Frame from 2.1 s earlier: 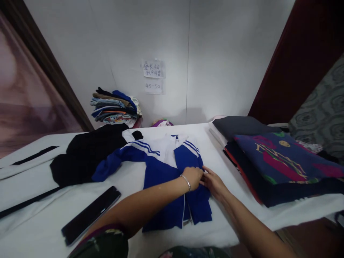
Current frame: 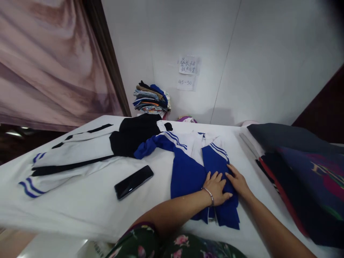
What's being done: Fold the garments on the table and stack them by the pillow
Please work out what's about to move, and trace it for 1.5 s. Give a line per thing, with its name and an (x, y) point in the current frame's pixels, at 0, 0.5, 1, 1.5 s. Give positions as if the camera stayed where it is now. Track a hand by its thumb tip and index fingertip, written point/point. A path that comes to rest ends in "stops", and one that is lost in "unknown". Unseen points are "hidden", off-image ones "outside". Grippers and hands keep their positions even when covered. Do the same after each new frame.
left hand: (234, 195)/(228, 181) (190, 169)/(189, 161) (148, 153)/(145, 145) (136, 138)/(144, 142)
right hand: (226, 172)/(226, 164) (218, 188)/(213, 179) stops

